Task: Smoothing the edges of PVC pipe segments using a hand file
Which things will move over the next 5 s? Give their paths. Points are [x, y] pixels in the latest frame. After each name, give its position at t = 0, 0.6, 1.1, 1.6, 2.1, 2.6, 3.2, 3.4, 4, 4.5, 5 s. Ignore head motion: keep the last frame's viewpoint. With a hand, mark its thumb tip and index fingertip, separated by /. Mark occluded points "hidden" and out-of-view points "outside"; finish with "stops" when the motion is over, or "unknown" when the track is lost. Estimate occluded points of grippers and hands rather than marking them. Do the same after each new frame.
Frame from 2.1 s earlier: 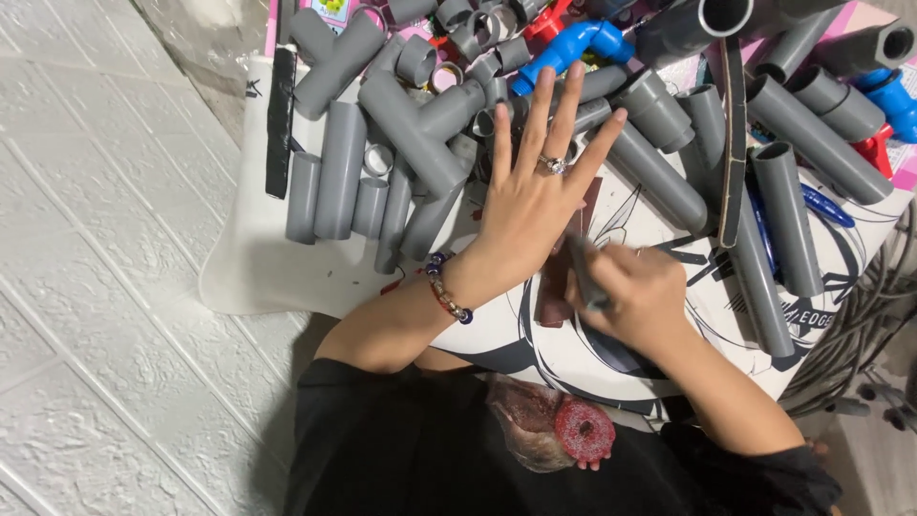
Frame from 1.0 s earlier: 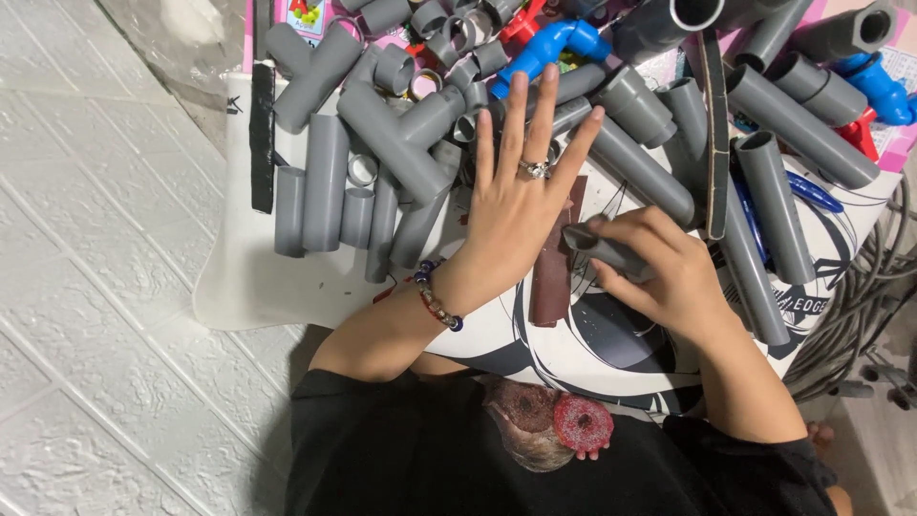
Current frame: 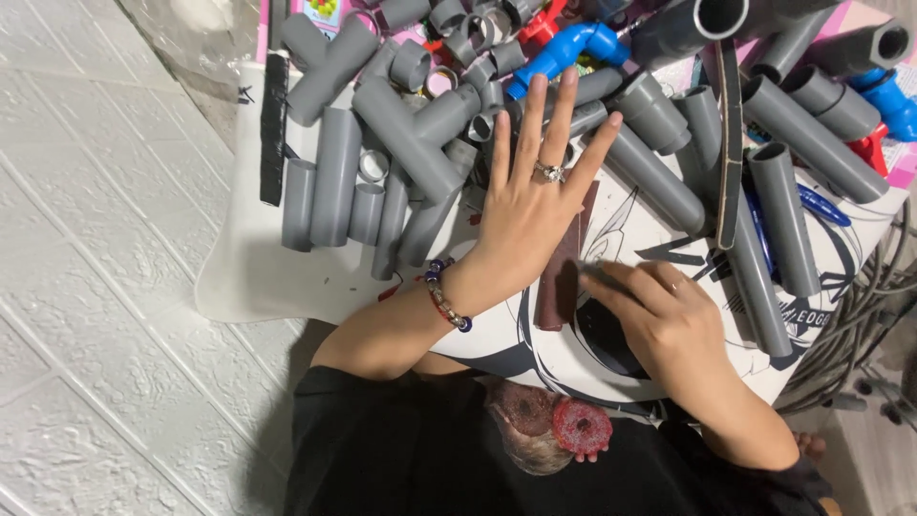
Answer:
short gray PVC pipe with an angled end: [619, 287] [630, 251] [604, 280] [635, 262] [617, 268] [613, 258] [609, 262] [602, 263] [608, 265] [601, 267] [610, 263]
right hand: [616, 296]/[590, 269] [619, 251]/[628, 232] [584, 268]/[590, 258] [625, 268]/[644, 233] [612, 276]/[610, 268] [606, 275]/[586, 243] [601, 274]/[577, 242] [591, 280]/[567, 247] [605, 278]/[603, 251] [589, 262]/[607, 252] [595, 259]/[606, 250]

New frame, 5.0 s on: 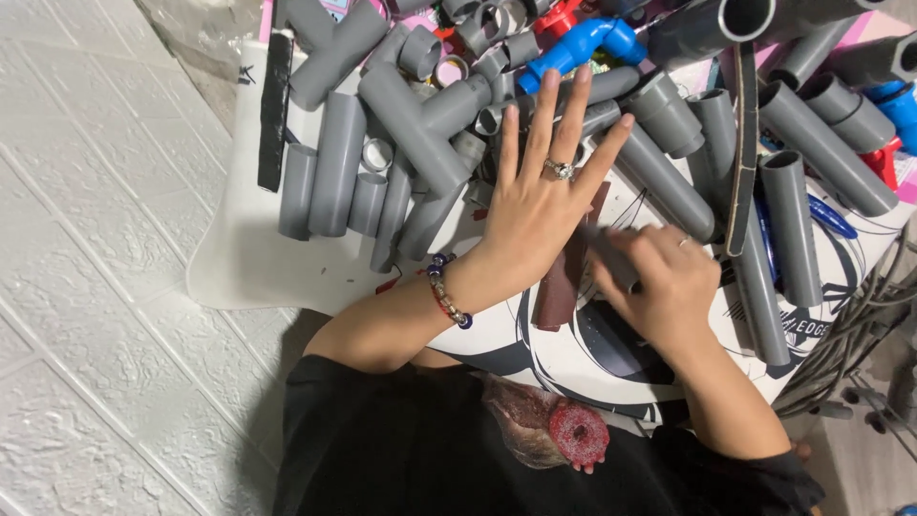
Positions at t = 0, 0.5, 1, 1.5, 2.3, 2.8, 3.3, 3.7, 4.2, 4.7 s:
short gray PVC pipe with an angled end: [613, 261] [594, 314] [689, 241] [661, 291] [668, 240] [678, 226] [678, 230] [676, 239] [691, 232] [669, 250]
left hand: [565, 167]/[630, 111] [573, 168]/[627, 112] [629, 230]/[678, 175] [660, 320]/[690, 283] [617, 236]/[688, 215] [638, 309]/[708, 208] [649, 324]/[708, 215] [656, 334]/[719, 228] [676, 307]/[725, 243] [656, 294]/[725, 271]
right hand: [598, 256]/[610, 248] [586, 306]/[587, 291] [715, 246]/[699, 209] [683, 271]/[645, 260] [693, 254]/[681, 224] [712, 240]/[694, 211] [713, 241]/[695, 214] [705, 248]/[689, 218] [721, 245]/[705, 214] [679, 259]/[690, 209]

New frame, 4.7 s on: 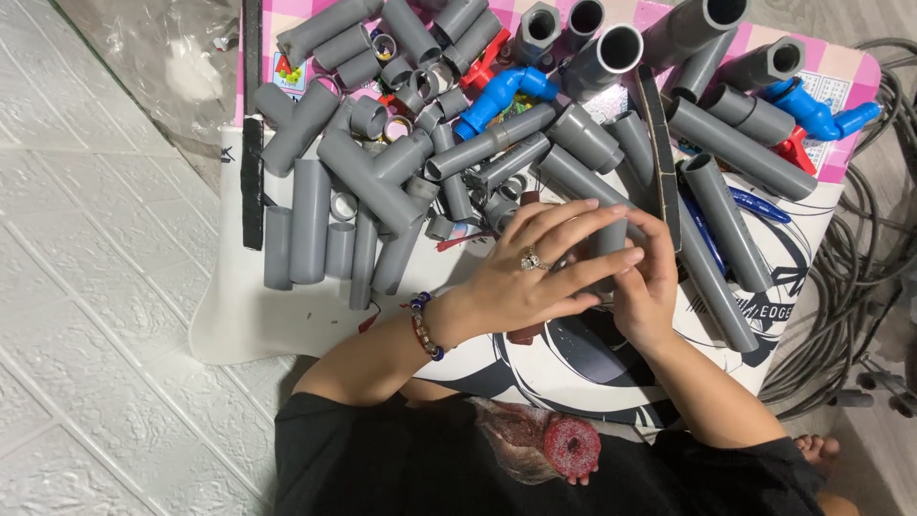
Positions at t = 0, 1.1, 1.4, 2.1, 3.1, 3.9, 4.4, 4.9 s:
short gray PVC pipe with an angled end: [606, 251] [584, 264] [582, 261] [574, 272] [585, 268] [590, 277] stops
left hand: [604, 292]/[635, 256] [587, 267]/[615, 227] [586, 270]/[610, 222] [580, 281]/[597, 207] [597, 278]/[593, 252] [601, 292]/[593, 271] [577, 258]/[604, 213] [579, 258]/[607, 218]
right hand: [620, 259]/[625, 215] [610, 256]/[609, 253] [611, 257]/[616, 247] [624, 261]/[624, 253] [628, 248]/[616, 283] [656, 241]/[638, 272] [611, 278]/[614, 223] [608, 288]/[624, 236]

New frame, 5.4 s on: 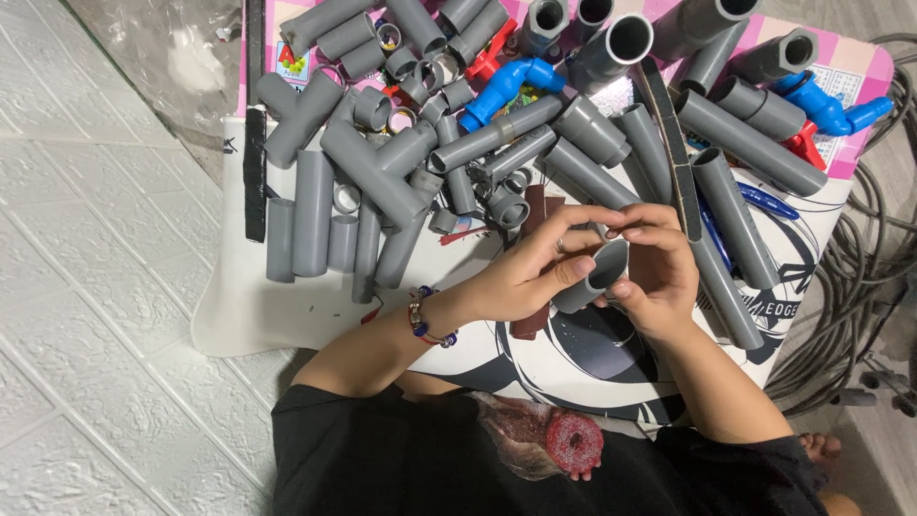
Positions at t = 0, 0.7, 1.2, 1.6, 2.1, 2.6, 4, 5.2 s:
short gray PVC pipe with an angled end: [592, 277] [591, 276] [592, 275] [591, 276] [594, 273] [601, 249] [607, 246] [592, 254]
left hand: [586, 258]/[615, 213] [586, 256]/[621, 213] [584, 256]/[623, 222] [584, 261]/[615, 222] [583, 268]/[619, 227] [596, 255]/[599, 206] [597, 305]/[597, 221] [594, 309]/[597, 215]
right hand: [613, 287]/[625, 234] [608, 289]/[618, 233] [611, 280]/[635, 244] [617, 280]/[635, 245] [632, 276]/[619, 234] [595, 283]/[581, 255] [602, 264]/[583, 242] [579, 274]/[574, 263]

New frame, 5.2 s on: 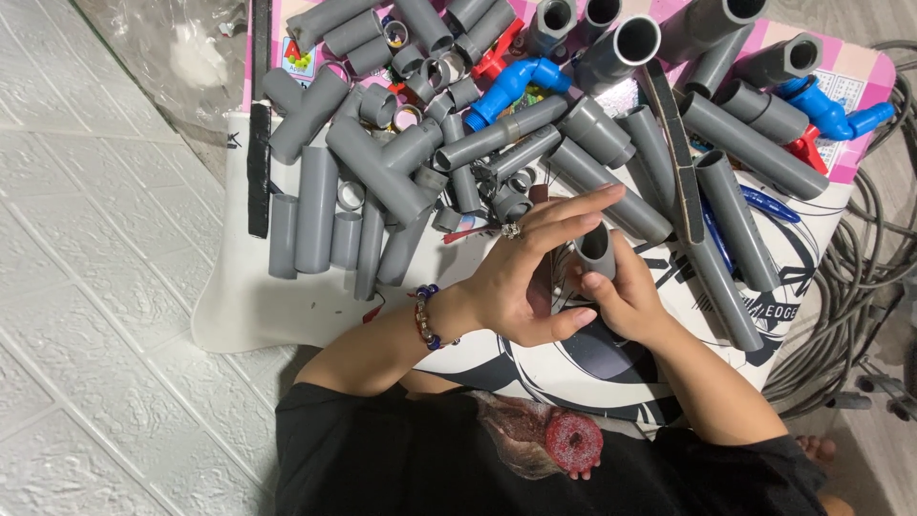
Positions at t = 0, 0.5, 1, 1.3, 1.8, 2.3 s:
short gray PVC pipe with an angled end: [596, 255] [612, 240] [599, 249] [596, 255] [602, 257] [607, 263]
left hand: [600, 309]/[606, 215] [594, 306]/[596, 211] [593, 305]/[593, 210] [591, 314]/[596, 220] [601, 327]/[611, 223] [581, 237]/[602, 241]
right hand: [582, 275]/[577, 263] [608, 263]/[587, 255] [590, 271]/[577, 263] [588, 275]/[582, 262] [589, 271]/[588, 255] [583, 257]/[609, 237]

